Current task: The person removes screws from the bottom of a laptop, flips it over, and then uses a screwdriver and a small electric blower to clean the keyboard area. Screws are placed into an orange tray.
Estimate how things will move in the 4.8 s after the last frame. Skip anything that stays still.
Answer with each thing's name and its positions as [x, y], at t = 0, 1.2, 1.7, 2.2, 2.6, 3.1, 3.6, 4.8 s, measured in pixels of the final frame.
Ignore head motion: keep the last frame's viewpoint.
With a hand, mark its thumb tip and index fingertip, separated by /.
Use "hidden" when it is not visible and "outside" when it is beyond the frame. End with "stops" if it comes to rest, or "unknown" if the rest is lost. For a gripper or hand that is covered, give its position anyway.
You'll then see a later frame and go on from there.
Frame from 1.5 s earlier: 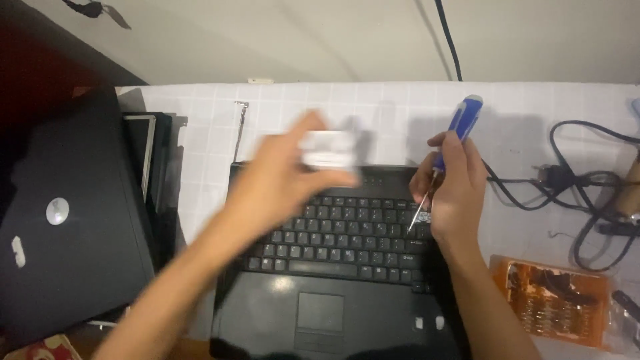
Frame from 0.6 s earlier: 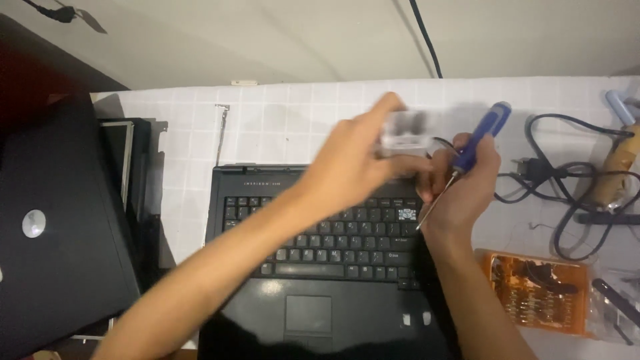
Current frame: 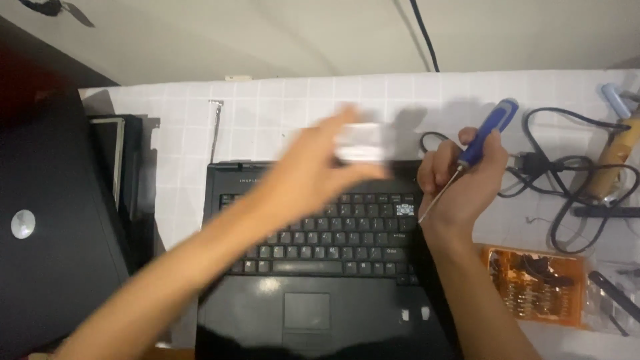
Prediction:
blue and grey screwdriver: [476, 148] [474, 147] [438, 130] [288, 84] [328, 74] [343, 70] [318, 79] [286, 111]
white keyboard cleaning brush: [360, 144] [155, 206] [164, 203] [172, 200] stops
left hand: [383, 171]/[376, 135] [190, 195]/[140, 172] [203, 170]/[181, 134] [269, 157]/[280, 153] [266, 172]/[276, 163] [239, 139]/[252, 123] [217, 121]/[227, 120] [288, 160]/[284, 151]
right hand: [495, 133]/[462, 147] [493, 131]/[458, 145] [443, 115]/[421, 115] [269, 108]/[267, 87] [304, 87]/[308, 66] [318, 79]/[323, 63] [294, 97]/[296, 74] [271, 134]/[267, 103]

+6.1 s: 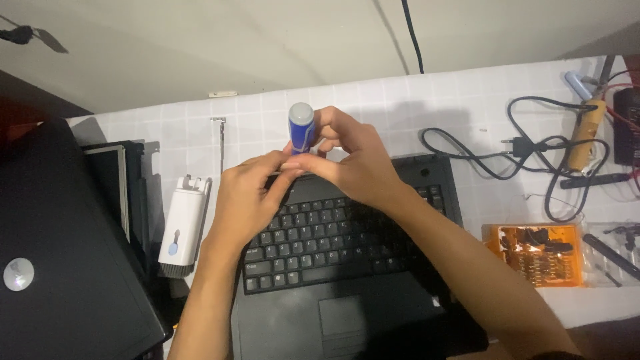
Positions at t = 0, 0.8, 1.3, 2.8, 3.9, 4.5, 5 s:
blue and grey screwdriver: [302, 132] [297, 145] [283, 145] [293, 139] [294, 135] [300, 144] [279, 141]
right hand: [288, 166]/[301, 139] [281, 177]/[294, 146] [274, 179]/[276, 154] [285, 163]/[276, 150] [289, 162]/[282, 142] [279, 175]/[285, 150] [280, 163]/[279, 148]

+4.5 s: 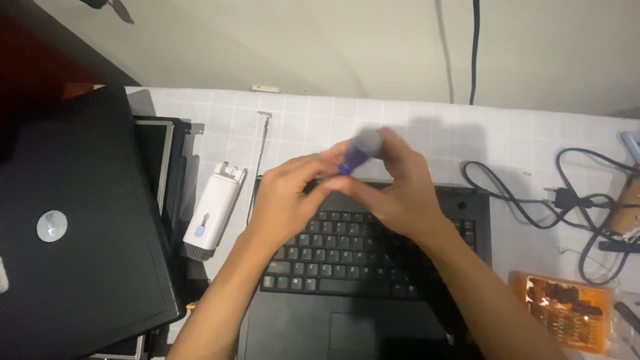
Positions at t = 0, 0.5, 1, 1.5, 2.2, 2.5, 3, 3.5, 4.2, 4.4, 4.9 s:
blue and grey screwdriver: [358, 154] [337, 148] [364, 138] [392, 129] [491, 161] [498, 167] [496, 168] [498, 168] [490, 167] [481, 166] [471, 169]
left hand: [345, 183]/[339, 177] [342, 180]/[334, 178] [341, 181]/[345, 171] [341, 186]/[344, 185] [339, 189]/[332, 187] [342, 191]/[331, 186] [333, 189]/[331, 185] [336, 188]/[332, 184] [340, 177]/[337, 181] [341, 178]/[341, 180] [489, 297]/[494, 292]
right hand: [331, 181]/[341, 158] [333, 169]/[335, 154] [340, 163]/[343, 137] [364, 149]/[363, 122] [459, 165]/[459, 144] [464, 171]/[463, 151] [466, 173]/[462, 152] [467, 172]/[463, 152] [457, 172]/[456, 153] [446, 177]/[449, 157] [451, 189]/[444, 167]

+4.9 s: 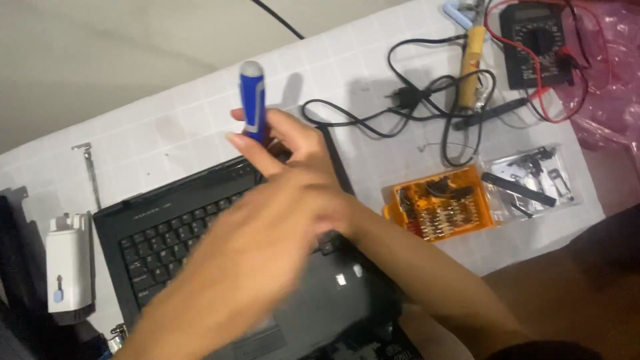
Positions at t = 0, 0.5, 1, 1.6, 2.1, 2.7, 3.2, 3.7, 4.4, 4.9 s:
blue and grey screwdriver: [254, 112] [253, 117] [255, 110] [254, 109] [233, 118] [39, 163] [39, 149] [54, 144] [59, 181] [52, 172]
left hand: [311, 230]/[319, 223] [374, 166]/[384, 182] [390, 177]/[396, 173] [391, 189]/[387, 197] [220, 211]/[206, 212] [100, 193]/[112, 181] [70, 185]/[91, 179] [72, 182]/[85, 178] [93, 195]/[101, 191] [124, 186]/[104, 198]
right hand: [234, 143]/[233, 121] [243, 142]/[240, 128] [239, 138]/[244, 116] [238, 138]/[241, 118] [221, 154]/[216, 141] [56, 193]/[45, 181] [47, 188]/[42, 163] [59, 185]/[55, 159] [56, 211]/[47, 181] [49, 203]/[44, 172]

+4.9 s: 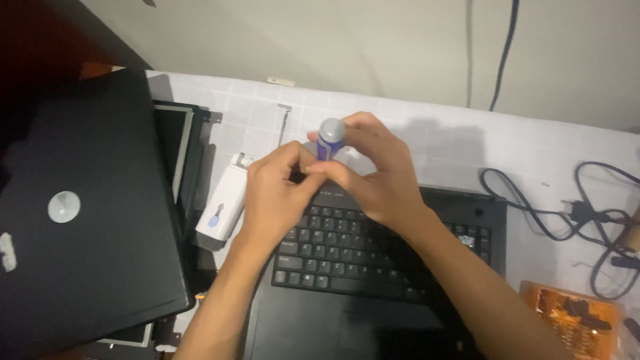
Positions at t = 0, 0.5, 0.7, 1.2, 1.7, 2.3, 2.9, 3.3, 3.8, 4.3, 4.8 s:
blue and grey screwdriver: [328, 143] [328, 143] [323, 135] [316, 140] [334, 146] [321, 134] [327, 137] [325, 129] [309, 128] [330, 126] [325, 131]
left hand: [332, 170]/[315, 172] [334, 169]/[318, 155] [323, 165]/[323, 126] [321, 169]/[313, 176] [322, 173]/[322, 161] [326, 163]/[312, 169] [329, 164]/[316, 178] [319, 164]/[327, 156] [326, 161]/[297, 175] [322, 158]/[325, 151] [325, 162]/[321, 156]
right hand: [309, 165]/[322, 140] [309, 165]/[322, 137] [320, 156]/[327, 124] [319, 164]/[321, 127] [308, 168]/[306, 146] [311, 161]/[313, 141] [306, 167]/[322, 132] [307, 159]/[307, 117] [303, 162]/[306, 135] [311, 155]/[317, 136] [310, 156]/[309, 145]

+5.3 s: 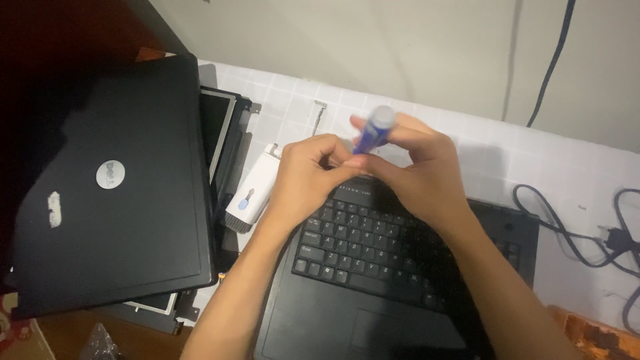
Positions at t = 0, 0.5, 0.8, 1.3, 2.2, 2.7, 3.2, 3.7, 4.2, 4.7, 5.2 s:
blue and grey screwdriver: [373, 134] [362, 128] [365, 135] [371, 127] [389, 124] [525, 149] [481, 202] [475, 195] [521, 185] outside [596, 286]
tiny screw: hidden hidden hidden hidden [349, 174] [379, 183] [418, 194] hidden hidden hidden hidden
left hand: [365, 162]/[349, 172] [362, 162]/[352, 165] [366, 163]/[355, 157] [362, 163]/[363, 158] [338, 173]/[344, 176] [334, 170]/[346, 178] [414, 189]/[408, 200] [599, 347]/[587, 326] [563, 317]/[556, 322] [374, 259]/[366, 225] [315, 265]/[299, 216]
right hand: [349, 156]/[349, 143] [351, 157]/[355, 131] [343, 161]/[347, 151] [352, 154]/[358, 138] [364, 147]/[364, 126] [489, 161]/[493, 135] [466, 210]/[454, 191] [466, 210]/[453, 197] [506, 206]/[492, 189] outside/[589, 241] [591, 294]/[544, 277]

